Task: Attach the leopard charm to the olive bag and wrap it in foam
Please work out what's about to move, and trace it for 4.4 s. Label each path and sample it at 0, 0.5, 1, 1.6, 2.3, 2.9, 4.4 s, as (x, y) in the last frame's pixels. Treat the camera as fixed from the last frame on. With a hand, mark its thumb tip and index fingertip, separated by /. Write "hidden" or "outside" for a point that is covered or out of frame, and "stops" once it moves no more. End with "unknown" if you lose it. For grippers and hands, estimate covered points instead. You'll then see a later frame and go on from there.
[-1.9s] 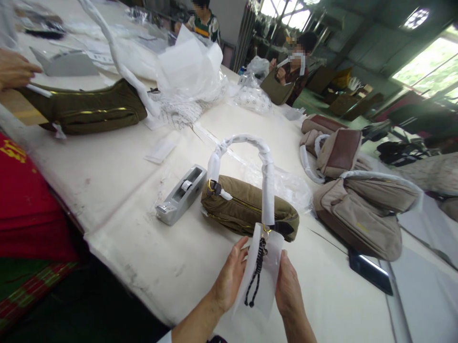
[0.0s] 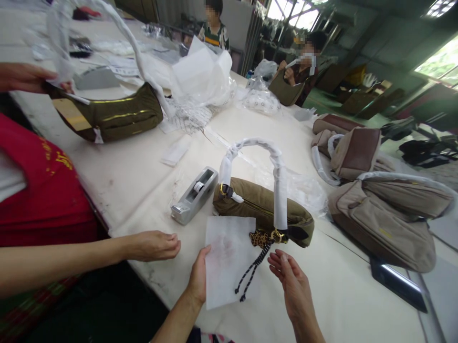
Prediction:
leopard charm with braided cord: (261, 239) (261, 239) (261, 239) (261, 239) (261, 239) (261, 239) (279, 273)
white foam sheet: (230, 261) (217, 254) (201, 259) (210, 270) (241, 288) (266, 306) (284, 295)
left hand: (214, 247)/(225, 243) (201, 249)/(210, 241) (182, 256)/(193, 243) (190, 263)/(203, 252) (205, 252)/(216, 249) (235, 329)/(256, 337) (274, 263)/(275, 254)
right hand: (284, 255)/(276, 252) (282, 259)/(276, 256) (255, 288)/(252, 300) (240, 271)/(238, 269) (275, 267)/(272, 266) (290, 286)/(279, 281) (309, 266)/(280, 267)

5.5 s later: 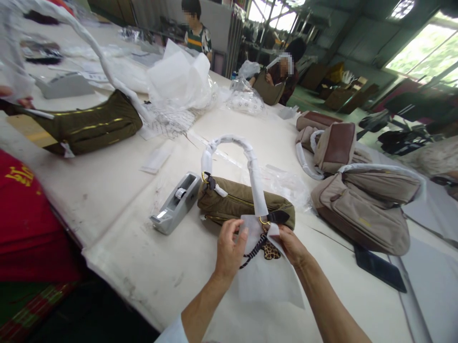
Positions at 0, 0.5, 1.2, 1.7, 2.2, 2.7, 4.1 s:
leopard charm with braided cord: (269, 250) (263, 248) (256, 246) (261, 246) (256, 248) (252, 250) hidden
white foam sheet: (266, 267) (264, 269) (262, 268) (255, 265) (253, 259) (256, 261) (259, 270)
left hand: (248, 229)/(247, 224) (259, 245)/(258, 236) (263, 244)/(257, 236) (261, 239)/(260, 231) (256, 229)/(254, 236) (256, 254)/(258, 242) (264, 251)/(268, 245)
right hand: (266, 230)/(261, 229) (263, 234)/(256, 229) (260, 236)/(254, 230) (261, 238)/(258, 231) (260, 248)/(251, 244) (264, 249)/(256, 243) (264, 257)/(261, 251)

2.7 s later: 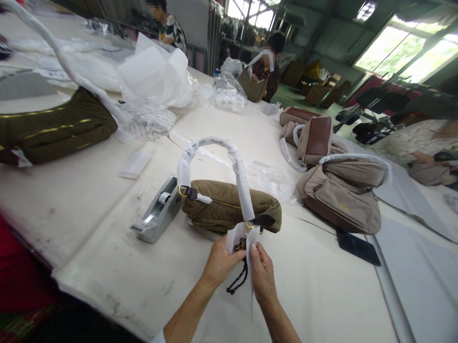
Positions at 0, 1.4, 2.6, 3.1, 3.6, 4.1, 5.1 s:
white foam sheet: (245, 257) (249, 266) (251, 285) (248, 286) (247, 289) (242, 287) (247, 285)
left hand: (245, 250)/(246, 238) (252, 247)/(256, 240) (243, 247)/(253, 242) (253, 249)/(257, 244) (252, 250)/(256, 247) (252, 253)/(257, 250) (253, 253)/(252, 252)
right hand: (252, 245)/(245, 240) (253, 253)/(250, 247) (251, 265)/(247, 245) (246, 267)/(243, 243) (251, 266)/(248, 242) (244, 269)/(239, 251) (252, 274)/(252, 286)

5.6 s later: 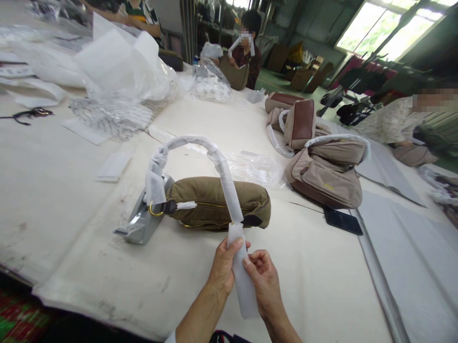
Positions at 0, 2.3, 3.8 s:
white foam sheet: (241, 270) (237, 267) (207, 269)
right hand: (247, 260)/(249, 260) (242, 257)/(244, 251) (256, 227)/(249, 228)

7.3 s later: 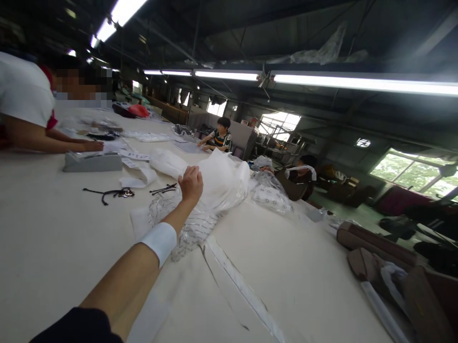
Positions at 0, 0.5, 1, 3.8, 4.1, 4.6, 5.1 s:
white foam sheet: (210, 176) (208, 146) hidden hidden hidden hidden hidden
left hand: (199, 173)/(201, 168) (181, 142)/(163, 122) unknown

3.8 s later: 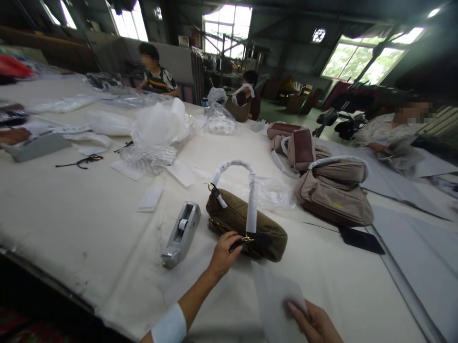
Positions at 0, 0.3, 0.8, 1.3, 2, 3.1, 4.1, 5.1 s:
leopard charm with braided cord: (236, 245) (235, 261) (246, 277) (244, 277) (243, 277) (243, 274) (244, 271) (250, 281)
white foam sheet: (279, 303) (281, 311) (253, 308) (243, 305) (248, 299) (236, 287) (245, 293) (250, 286)
left hand: (242, 251)/(241, 240) (237, 248)/(240, 249) (250, 273)/(246, 263) (242, 275)/(236, 263) (238, 277)/(241, 264) (229, 270)/(223, 254) (244, 274)/(243, 265) (248, 281)/(248, 278)
right hand: (287, 304)/(289, 319) (290, 297)/(285, 299) (261, 274)/(254, 277) (259, 266)/(246, 265) (251, 274)/(244, 266) (250, 256)/(242, 256) (255, 261)/(247, 253) (251, 260)/(251, 252)

